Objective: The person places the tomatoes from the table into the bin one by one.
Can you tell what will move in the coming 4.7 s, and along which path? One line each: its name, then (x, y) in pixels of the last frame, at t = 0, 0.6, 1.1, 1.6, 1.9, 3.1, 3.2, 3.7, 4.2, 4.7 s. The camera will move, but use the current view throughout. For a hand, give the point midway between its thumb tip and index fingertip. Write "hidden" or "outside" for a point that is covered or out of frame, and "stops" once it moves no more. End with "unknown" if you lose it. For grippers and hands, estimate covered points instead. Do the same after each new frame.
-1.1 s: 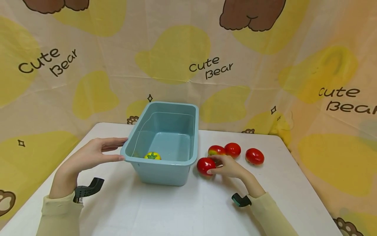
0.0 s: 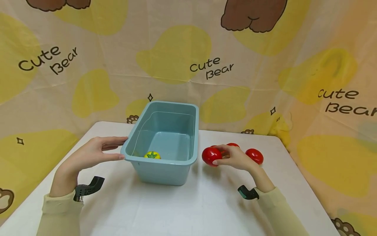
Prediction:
red tomato: (211, 156) (212, 149) (213, 143) (213, 139) (212, 135) (205, 124) (204, 123) (196, 117) (189, 115) (180, 112)
right hand: (211, 156) (212, 148) (213, 144) (212, 139) (212, 136) (202, 124) (201, 123) (194, 117) (186, 115) (179, 112)

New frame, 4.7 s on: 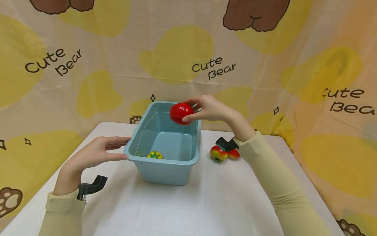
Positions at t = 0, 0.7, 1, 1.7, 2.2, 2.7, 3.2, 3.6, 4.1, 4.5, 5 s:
red tomato: (181, 113) (172, 135) stops
right hand: (181, 112) (177, 109) (183, 111) (201, 115) (214, 119) (224, 122) (235, 127) (244, 130) (251, 138) (254, 143) (260, 148)

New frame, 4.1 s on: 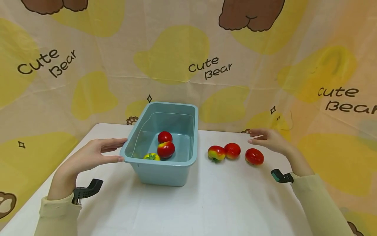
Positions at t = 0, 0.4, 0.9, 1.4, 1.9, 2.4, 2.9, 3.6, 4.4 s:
right hand: (248, 138) (251, 143) (257, 148) (258, 152) (254, 156) (254, 156) (255, 156) (255, 153) (252, 151)

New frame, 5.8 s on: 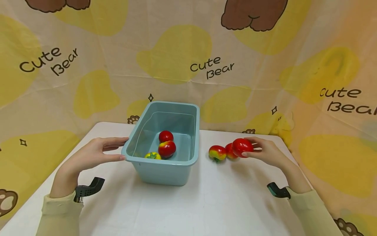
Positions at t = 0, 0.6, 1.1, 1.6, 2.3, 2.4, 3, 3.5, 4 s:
red tomato: (242, 147) (235, 144) (231, 141) (225, 137) (215, 131) (213, 129) (205, 125) (198, 122) (189, 120)
right hand: (241, 147) (235, 143) (230, 141) (224, 136) (214, 131) (212, 130) (204, 125) (197, 122) (188, 119)

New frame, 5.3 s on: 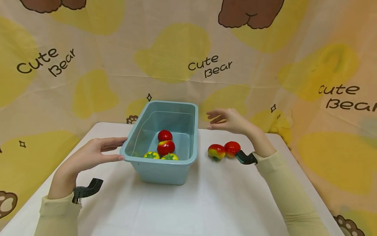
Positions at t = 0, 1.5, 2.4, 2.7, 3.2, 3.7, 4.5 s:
right hand: (205, 122) (236, 137) (236, 146) (234, 146) (231, 147) (232, 147) (237, 147)

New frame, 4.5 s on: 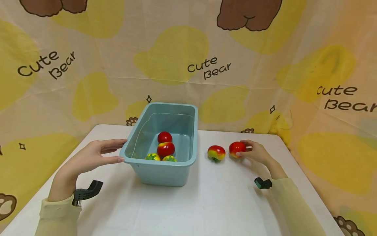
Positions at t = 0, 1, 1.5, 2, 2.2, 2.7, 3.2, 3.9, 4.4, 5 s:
red tomato: (237, 149) (238, 144) (236, 141) (232, 138) (229, 137) (220, 132) (211, 129) (198, 124) (191, 122) (181, 151)
right hand: (237, 148) (237, 142) (234, 140) (231, 137) (228, 136) (219, 132) (210, 128) (198, 124) (190, 121) (184, 120)

